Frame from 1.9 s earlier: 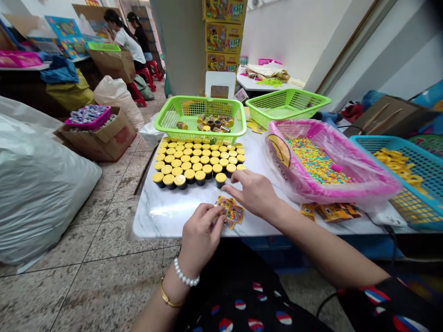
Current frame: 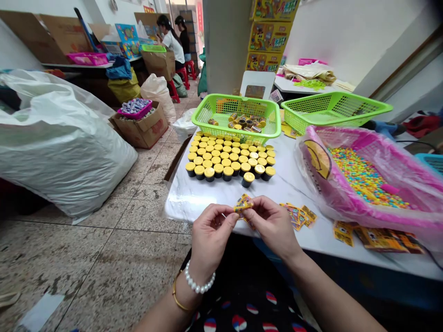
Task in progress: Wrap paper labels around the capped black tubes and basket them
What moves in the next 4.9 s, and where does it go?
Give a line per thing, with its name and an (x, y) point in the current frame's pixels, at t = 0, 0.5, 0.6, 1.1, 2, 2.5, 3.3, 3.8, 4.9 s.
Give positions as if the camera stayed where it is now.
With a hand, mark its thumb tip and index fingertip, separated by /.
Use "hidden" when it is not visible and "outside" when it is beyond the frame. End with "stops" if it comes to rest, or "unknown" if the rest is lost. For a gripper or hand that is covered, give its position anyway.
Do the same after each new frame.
black tube with yellow cap: (248, 179) (248, 179) (248, 179) (249, 182) (267, 152) (264, 155) (266, 154) (255, 154) (255, 155)
yellow printed label: (243, 207) (230, 209) (228, 208) (222, 198) (249, 151) (249, 153) stops
left hand: (236, 213)/(235, 212) (230, 212)/(228, 211) (228, 210)/(227, 210) (218, 196)/(217, 203) (250, 145)/(243, 154) (249, 146)/(247, 155) (250, 147)/(246, 154) (259, 153)/(256, 149) (262, 159)/(258, 152)
right hand: (243, 208)/(245, 211) (234, 210)/(233, 213) (233, 209)/(232, 208) (246, 184)/(247, 180) (269, 151)/(271, 149) (263, 161)/(268, 151) (263, 158)/(268, 151) (260, 164)/(264, 148) (263, 162)/(264, 155)

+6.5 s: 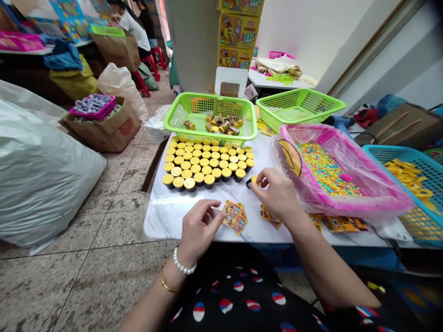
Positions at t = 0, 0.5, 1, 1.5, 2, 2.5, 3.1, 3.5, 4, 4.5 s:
black tube with yellow cap: (252, 182) (246, 191) (245, 193) (245, 193) (245, 193) (245, 193) (242, 195) (235, 205) (235, 206) (235, 216)
yellow printed label: hidden (231, 208) (230, 213) (224, 213) (226, 215) (227, 215) (212, 211) (219, 208) (223, 209) (220, 216)
left hand: (226, 213)/(223, 204) (227, 211)/(222, 205) (223, 209)/(228, 210) (223, 217)/(219, 211) (216, 215)/(215, 214) (223, 223)/(222, 219) (213, 211)/(211, 214) (219, 208)/(214, 210) (221, 207)/(222, 212) (232, 224)/(227, 211)
right hand: (250, 184)/(254, 185) (244, 192)/(242, 186) (232, 207)/(232, 208) (227, 221)/(230, 224) (227, 209)/(232, 218) (228, 213)/(229, 223) (245, 196)/(243, 187) (240, 207)/(237, 196) (240, 211)/(239, 198) (241, 223)/(235, 210)

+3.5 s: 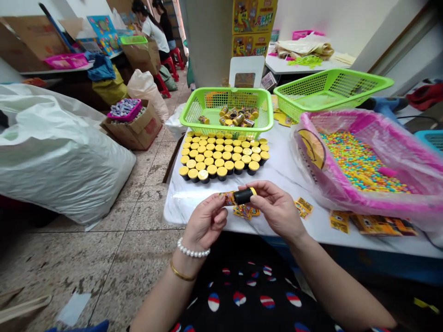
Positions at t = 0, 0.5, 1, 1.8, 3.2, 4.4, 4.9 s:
black tube with yellow cap: (244, 196) (244, 196) (243, 206) (245, 202) (243, 206) (234, 207) (229, 203)
yellow printed label: (228, 198) (232, 200) (230, 206) (241, 201) (241, 206) (233, 207) (228, 203)
left hand: (228, 198)/(224, 200) (231, 198)/(232, 203) (241, 214)/(237, 201) (250, 210)/(246, 196) (250, 212)/(247, 200) (243, 213)/(241, 200) (239, 193)/(239, 201)
right hand: (249, 198)/(247, 188) (249, 202)/(248, 189) (251, 214)/(243, 201) (254, 213)/(251, 198) (254, 213)/(248, 202) (245, 214)/(241, 203) (243, 206)/(238, 195)

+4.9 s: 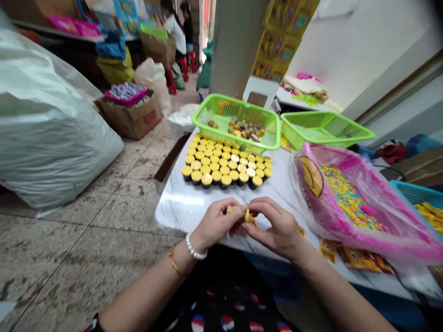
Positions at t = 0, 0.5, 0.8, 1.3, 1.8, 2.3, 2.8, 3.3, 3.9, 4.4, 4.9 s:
black tube with yellow cap: (239, 214) (357, 101) (334, 104) (322, 102) (315, 105) (317, 109) (278, 129) hidden hidden hidden hidden
yellow printed label: (236, 213) (353, 100) (331, 104) (320, 102) (313, 104) (315, 107) (277, 128) hidden hidden hidden hidden
yellow printed label: hidden hidden hidden hidden hidden hidden hidden (252, 211) (254, 207) (252, 217) (240, 226)
left hand: (251, 206)/(247, 214) (379, 80)/(348, 62) (344, 115)/(363, 91) (332, 101)/(332, 95) (330, 109)/(319, 105) (323, 116)/(321, 107) (295, 81)/(280, 78) (326, 83)/(310, 96) (234, 215)/(229, 213) (247, 220)/(241, 215) (234, 226)/(234, 229)
right hand: (250, 219)/(248, 207) (351, 117)/(380, 98) (330, 128)/(354, 98) (324, 123)/(347, 96) (318, 125)/(334, 102) (328, 118)/(330, 107) (279, 118)/(280, 114) (253, 212)/(251, 207) (256, 209)/(251, 208) (253, 221)/(254, 230) (241, 229)/(236, 229)

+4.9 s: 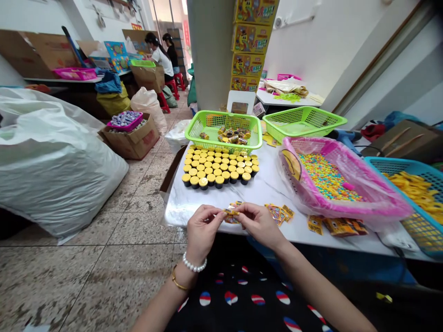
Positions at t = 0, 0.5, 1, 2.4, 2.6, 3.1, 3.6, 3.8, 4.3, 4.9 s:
black tube with yellow cap: (246, 178) (246, 178) (246, 178) (216, 202) (215, 201) (217, 203) (213, 213) (214, 213) (215, 213) (219, 214)
yellow printed label: (232, 212) (215, 210) (218, 214) (200, 209) (201, 211) (203, 209) (204, 215) (209, 215) (212, 213) (214, 213)
left hand: (226, 212)/(227, 214) (210, 208)/(209, 212) (215, 211)/(215, 218) (194, 208)/(195, 210) (195, 208)/(197, 210) (198, 208)/(199, 211) (212, 218)/(210, 206) (218, 221)/(215, 210) (220, 217)/(218, 207) (220, 210)/(220, 210)
right hand: (233, 214)/(231, 216) (226, 211)/(223, 213) (226, 201)/(225, 203) (210, 208)/(212, 196) (211, 205)/(212, 195) (212, 210)/(211, 199) (219, 217)/(212, 206) (223, 219)/(217, 211) (220, 216)/(219, 209) (230, 223)/(221, 210)

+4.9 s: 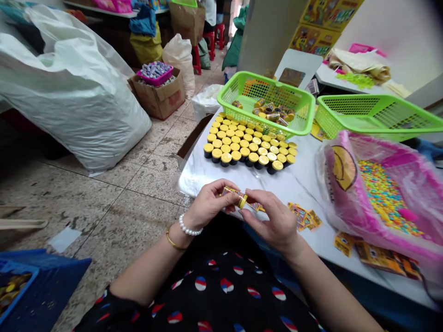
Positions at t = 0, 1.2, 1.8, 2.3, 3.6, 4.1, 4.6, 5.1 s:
black tube with yellow cap: (236, 196) (246, 198) (244, 198) (247, 195) (245, 197) hidden hidden hidden
yellow printed label: (233, 195) (243, 197) (242, 197) (245, 195) (244, 197) hidden hidden hidden
left hand: (242, 195)/(240, 193) (249, 203)/(248, 195) (251, 201)/(250, 197) (251, 197)/(248, 192) (253, 204)/(249, 195) (236, 188)/(234, 182) (246, 194)/(241, 188) (248, 195)/(245, 188)
right hand: (247, 211)/(244, 195) (254, 206)/(254, 195) (253, 207)/(251, 193) (254, 204)/(253, 188) (248, 202)/(247, 192) (280, 137)/(283, 127) (255, 195)/(255, 196) (253, 194)/(252, 196)

